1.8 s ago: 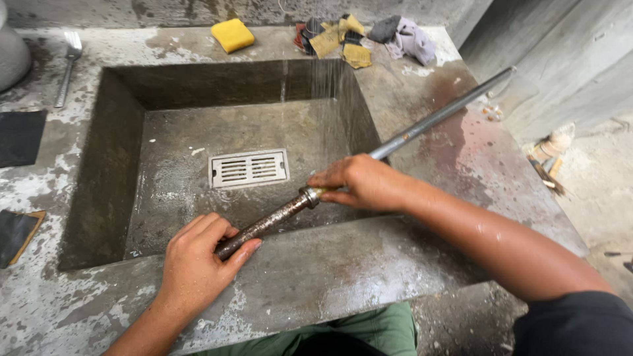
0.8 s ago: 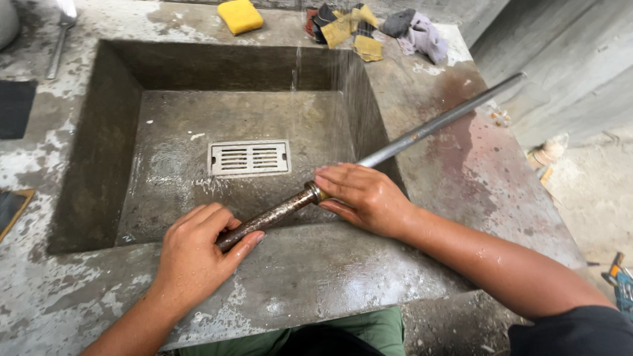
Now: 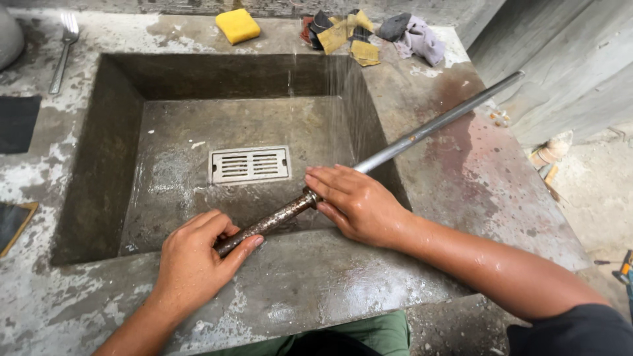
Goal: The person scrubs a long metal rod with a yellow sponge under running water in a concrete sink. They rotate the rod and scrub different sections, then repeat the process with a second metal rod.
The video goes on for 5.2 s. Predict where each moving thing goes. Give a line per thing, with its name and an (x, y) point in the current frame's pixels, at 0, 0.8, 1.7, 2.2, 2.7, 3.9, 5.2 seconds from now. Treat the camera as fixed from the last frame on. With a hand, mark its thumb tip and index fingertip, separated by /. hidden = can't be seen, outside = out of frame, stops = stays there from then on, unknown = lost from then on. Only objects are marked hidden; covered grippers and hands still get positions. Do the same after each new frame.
long metal rod: (372, 163) (373, 162) (372, 163) (372, 166) (375, 169) (384, 168) (394, 166)
small yellow sandpaper piece: hidden hidden (324, 185) (328, 189) (331, 194) (338, 193) (341, 193)
left hand: (259, 243)/(231, 243) (258, 241)/(230, 244) (258, 240)/(230, 240) (261, 243)/(228, 245) (261, 250)/(231, 249) (265, 247)/(234, 247) (270, 248)/(238, 248)
right hand: (320, 211)/(308, 179) (318, 219)/(306, 178) (317, 226)/(306, 175) (319, 232)/(311, 176) (327, 247)/(318, 192) (332, 246)/(322, 190) (328, 240)/(322, 181)

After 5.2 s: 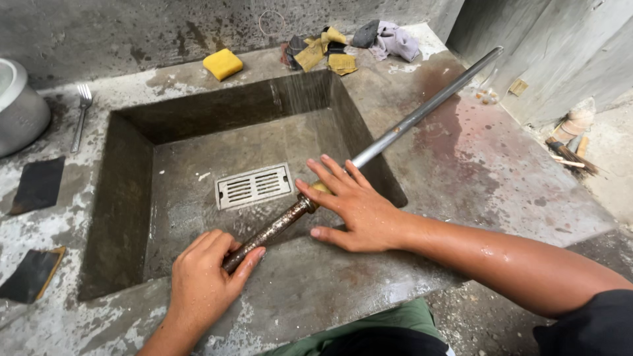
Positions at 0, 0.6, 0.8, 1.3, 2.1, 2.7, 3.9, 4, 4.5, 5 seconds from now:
small yellow sandpaper piece: (318, 190) (320, 197) (314, 189) (324, 208) (309, 202) (317, 186) hidden hidden hidden hidden
right hand: (314, 236)/(299, 182) (324, 254)/(307, 195) (316, 241)/(300, 185) (333, 223)/(308, 191) (315, 189)/(312, 178) (322, 191)/(307, 166) (317, 192)/(306, 180) (313, 205)/(301, 191) (317, 213)/(305, 195) (322, 215)/(310, 197)

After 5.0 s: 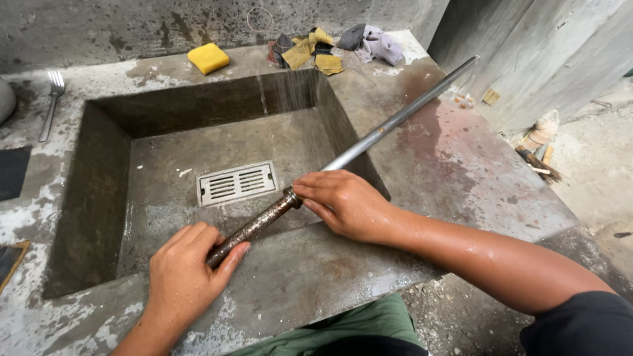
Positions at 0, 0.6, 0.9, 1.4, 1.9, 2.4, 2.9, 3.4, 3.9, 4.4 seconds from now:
left hand: (245, 249)/(216, 254) (247, 246)/(229, 248) stops
right hand: (309, 206)/(297, 188) (298, 195)/(289, 187) (309, 203)/(295, 190) (301, 204)/(290, 188) (283, 206)/(273, 194) (279, 206)/(268, 196) (274, 205)/(265, 196) (297, 193)/(285, 181) (290, 208)/(279, 191) (296, 221)/(279, 200)

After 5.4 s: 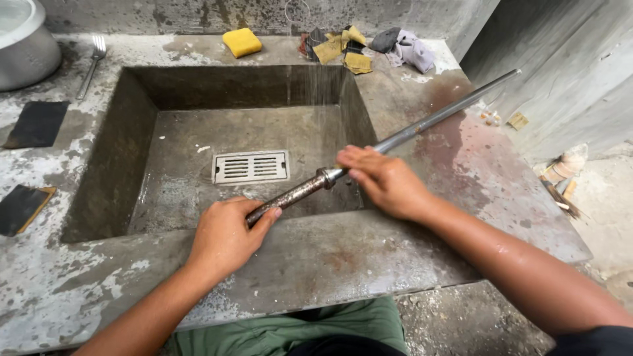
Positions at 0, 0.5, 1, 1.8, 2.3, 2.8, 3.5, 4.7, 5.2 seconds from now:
long metal rod: (380, 148) (378, 151) (364, 150) (365, 151) (370, 147) (369, 153) (366, 152) (372, 155) (376, 156)
small yellow sandpaper piece: (303, 177) (312, 174) (307, 173) (302, 172) (338, 158) (323, 164) (300, 173) (321, 186) (320, 183)
left hand: (277, 213)/(262, 212) (281, 215)/(267, 210) (278, 213)/(261, 215) (278, 219)/(259, 219) (269, 215)/(251, 213) (279, 216)/(253, 224) (277, 213)/(252, 223) (280, 220)/(257, 222) (281, 222)/(257, 225)
right hand: (353, 173)/(342, 157) (326, 185)/(315, 165) (323, 185)/(311, 167) (318, 183)/(308, 168) (351, 164)/(338, 153) (316, 178)/(307, 163) (314, 190)/(301, 168) (340, 211)/(325, 187) (333, 206)/(320, 181)

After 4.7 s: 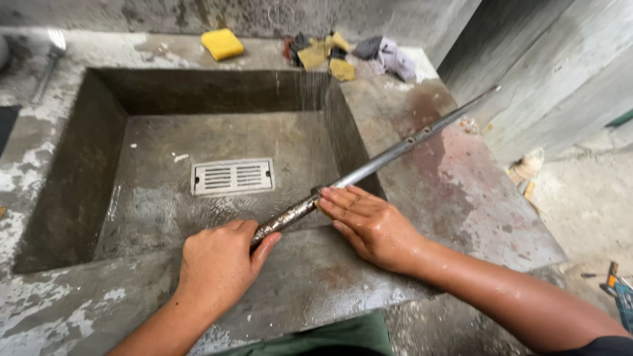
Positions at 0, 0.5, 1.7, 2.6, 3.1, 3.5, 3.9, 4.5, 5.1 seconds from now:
long metal rod: (371, 167) (375, 168) (377, 172) (375, 177) (375, 177) (378, 178) (377, 176) (384, 178) (384, 176)
small yellow sandpaper piece: (319, 201) (319, 198) (305, 190) (304, 195) (311, 196) (309, 197) (308, 195) (314, 202) (336, 195)
left hand: (277, 238)/(250, 241) (277, 240)/(251, 244) (277, 244)/(252, 248) (280, 246)/(262, 238) (278, 247)/(260, 236) (279, 247)/(263, 235) (278, 247)/(260, 235) (283, 249)/(264, 236) (279, 250)/(265, 240)
right hand: (339, 226)/(324, 202) (333, 221)/(319, 196) (314, 199)/(303, 187) (311, 198)/(303, 185) (323, 204)/(312, 187) (319, 204)/(310, 188) (320, 202)/(310, 185) (328, 218)/(316, 195) (339, 183)/(330, 178)

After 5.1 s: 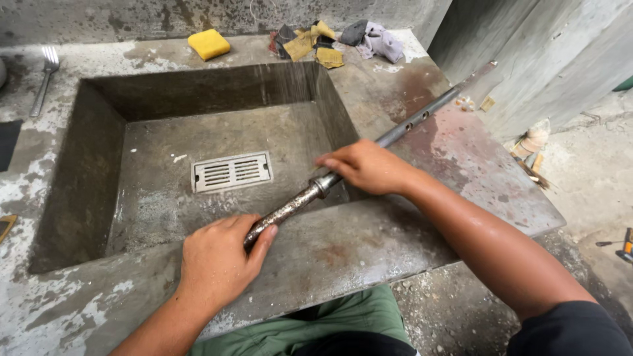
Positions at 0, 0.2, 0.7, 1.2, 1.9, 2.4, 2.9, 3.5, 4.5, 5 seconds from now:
long metal rod: (368, 152) (365, 153) (366, 149) (361, 152) (366, 152) (364, 153) (362, 153) (371, 148) (355, 152) (353, 150)
small yellow sandpaper piece: (323, 175) (330, 173) (313, 165) (310, 171) (306, 181) hidden hidden (305, 161) (310, 178) (288, 179)
left hand: (271, 232)/(258, 224) (272, 230)/(258, 222) (274, 229)/(258, 220) (274, 226)/(254, 227) (274, 227)/(259, 227) (275, 227)/(263, 223) (276, 225)/(261, 222) (276, 230)/(256, 222) (268, 223)/(250, 223) (269, 219)/(244, 230)
right hand: (325, 164)/(318, 161) (341, 181)/(329, 165) (321, 159)/(315, 149) (313, 197)/(298, 176) (324, 202)/(310, 178) (324, 204)/(310, 180) (316, 196)/(301, 175) (302, 152)/(294, 154) (327, 183)/(312, 167) (301, 192)/(287, 173)

